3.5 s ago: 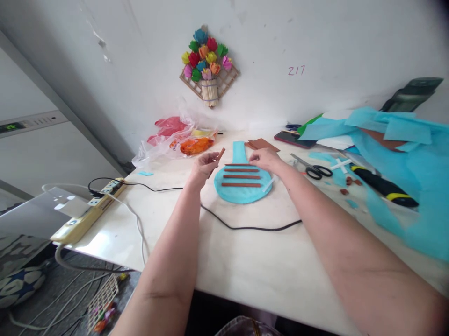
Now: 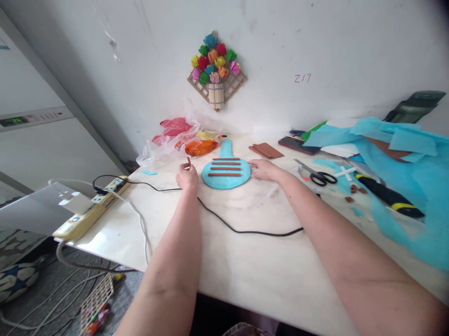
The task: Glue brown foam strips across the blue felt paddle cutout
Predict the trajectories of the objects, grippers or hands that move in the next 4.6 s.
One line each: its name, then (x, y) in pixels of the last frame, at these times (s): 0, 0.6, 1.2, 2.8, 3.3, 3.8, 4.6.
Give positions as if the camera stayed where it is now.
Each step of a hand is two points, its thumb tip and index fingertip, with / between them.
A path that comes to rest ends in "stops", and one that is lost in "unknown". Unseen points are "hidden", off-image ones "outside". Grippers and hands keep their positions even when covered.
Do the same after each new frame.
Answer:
brown foam strip: (190, 167) (223, 157) (246, 174) (249, 179) (240, 174) (241, 178) (227, 168)
black-handled scissors: (315, 175) (315, 175) (315, 175) (311, 157) (271, 162) (265, 167) (249, 169)
left hand: (190, 166)/(189, 165) (225, 150)/(223, 148) (249, 171)/(247, 170) (251, 171)/(251, 171) (243, 167)/(244, 166) (250, 174)/(248, 170) (228, 162)/(225, 164)
right hand: (253, 175)/(245, 164) (255, 162)/(250, 160) (254, 171)/(250, 171) (310, 165)/(308, 163) (260, 162)/(263, 161) (262, 173)/(260, 170) (238, 179)/(244, 170)

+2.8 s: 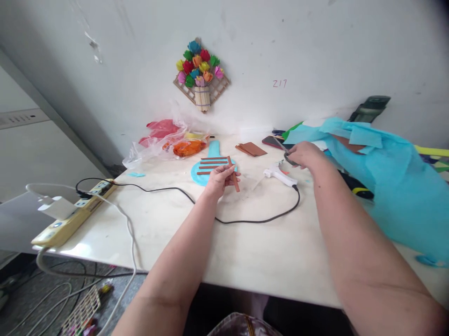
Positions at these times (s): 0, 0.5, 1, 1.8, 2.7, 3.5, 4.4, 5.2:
brown foam strip: (234, 175) (226, 170) (226, 174) (214, 165) (219, 166) (225, 163) (202, 170) (202, 170)
black-handled scissors: (286, 152) (251, 157) (246, 162) (232, 164) (241, 163) (248, 156) (229, 167) (224, 173)
left hand: (235, 167)/(236, 168) (228, 164)/(229, 163) (234, 170)/(233, 167) (214, 160)/(212, 162) (218, 161)/(215, 160) (223, 164)/(223, 162) (215, 162)/(214, 162) (214, 162)/(214, 162)
right hand: (287, 160)/(286, 159) (243, 159)/(247, 158) (245, 168)/(244, 166) (224, 175)/(230, 167) (232, 170)/(236, 162) (237, 162)/(243, 155) (224, 166)/(225, 171) (216, 172)/(221, 178)

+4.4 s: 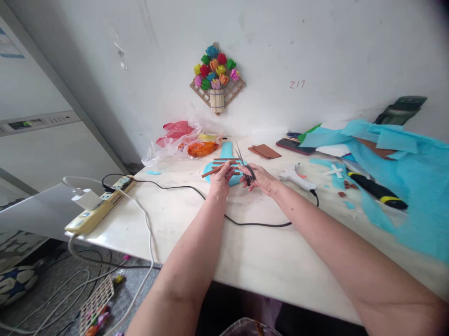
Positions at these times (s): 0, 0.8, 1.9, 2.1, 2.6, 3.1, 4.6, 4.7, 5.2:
brown foam strip: (217, 170) (217, 170) (218, 170) (218, 170) (216, 170) (222, 164) (213, 158) (217, 156) (227, 175)
black-handled scissors: (245, 168) (239, 174) (240, 173) (240, 173) (244, 169) (258, 173) (253, 186) stops
left hand: (229, 162)/(229, 163) (229, 163)/(229, 163) (230, 164)/(230, 164) (229, 164)/(231, 164) (229, 165)/(229, 165) (232, 165)/(231, 170) (220, 159)/(219, 162) (223, 159)/(218, 161) (222, 168)/(218, 173)
right hand: (239, 166)/(240, 172) (231, 173)/(236, 179) (232, 171)/(237, 179) (232, 172)/(236, 179) (234, 171)/(239, 174) (253, 179)/(261, 176) (231, 186)/(238, 189) (234, 175)/(239, 180) (238, 171)/(238, 170)

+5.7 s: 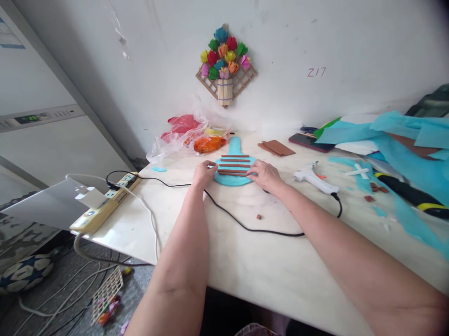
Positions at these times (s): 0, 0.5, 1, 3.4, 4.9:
brown foam strip: (233, 174) (235, 173) (234, 173) (252, 172) hidden
brown foam strip: (234, 172) (234, 172) (234, 172) (251, 176) hidden
black-handled scissors: (266, 189) (266, 189) (266, 189) (266, 189) (270, 178)
left hand: (218, 166)/(217, 167) (220, 172)/(216, 174) (220, 173)/(217, 174) (258, 168)/(254, 173) unknown
right hand: (248, 175)/(247, 176) (256, 171)/(253, 170) (252, 174)/(253, 174) (249, 185)/(251, 186) (269, 186)/(268, 180)

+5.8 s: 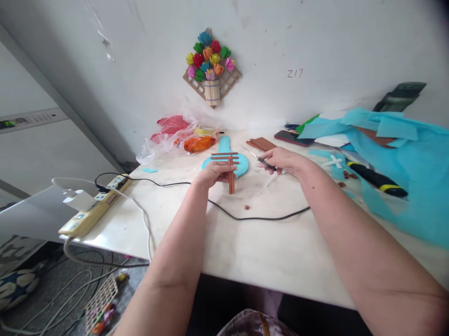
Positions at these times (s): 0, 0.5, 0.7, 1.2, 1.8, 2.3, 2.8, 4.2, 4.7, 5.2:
brown foam strip: (232, 175) (228, 178) (226, 178) (224, 179) (225, 180) (227, 166) (231, 165) (240, 166) (242, 168) (243, 168)
brown foam strip: (230, 177) (226, 180) (223, 180) (221, 181) (222, 182) (227, 169) (230, 167) (238, 167) stops
black-handled scissors: (261, 161) (256, 167) (253, 169) (250, 171) (249, 172) (245, 159) (243, 161) (253, 148) (255, 156) (257, 152)
left hand: (236, 168)/(235, 168) (236, 173)/(231, 175) (233, 174)/(230, 175) (230, 175)/(226, 177) (231, 176)/(227, 178) (230, 158)/(229, 161) (231, 156)/(232, 158) (245, 158)/(242, 161) (247, 161)/(245, 164) (248, 162)/(245, 164)
right hand: (256, 166)/(256, 164) (250, 165)/(253, 174) (246, 168)/(251, 177) (240, 171)/(248, 179) (238, 176)/(246, 179) (236, 168)/(241, 163) (235, 170)/(239, 163) (248, 158)/(246, 147) (257, 167)/(250, 157) (256, 162)/(251, 151)

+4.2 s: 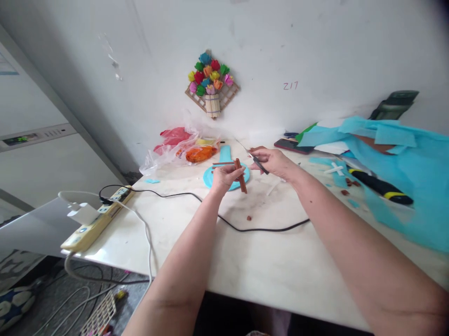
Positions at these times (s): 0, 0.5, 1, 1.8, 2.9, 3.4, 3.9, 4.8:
brown foam strip: (241, 175) (243, 177) (245, 178) (247, 186) (230, 170) (227, 170) (228, 167) (213, 163)
brown foam strip: (240, 177) (241, 178) (242, 179) (244, 187) (229, 171) (226, 172) (226, 169) (211, 164)
black-handled scissors: (254, 159) (256, 165) (258, 162) (249, 157) (240, 168) (235, 168) (240, 166) (240, 174)
left hand: (246, 168)/(244, 171) (249, 171)/(246, 174) (249, 172)/(247, 174) (249, 177)/(251, 177) (229, 161)/(230, 164) (224, 161)/(223, 167) (233, 165)/(234, 166) (220, 161)/(218, 163)
right hand: (249, 168)/(247, 157) (258, 176)/(251, 167) (257, 172)/(251, 161) (248, 168)/(242, 156) (235, 178)/(236, 169) (234, 179)/(235, 168) (237, 177)/(237, 167) (232, 174)/(236, 178)

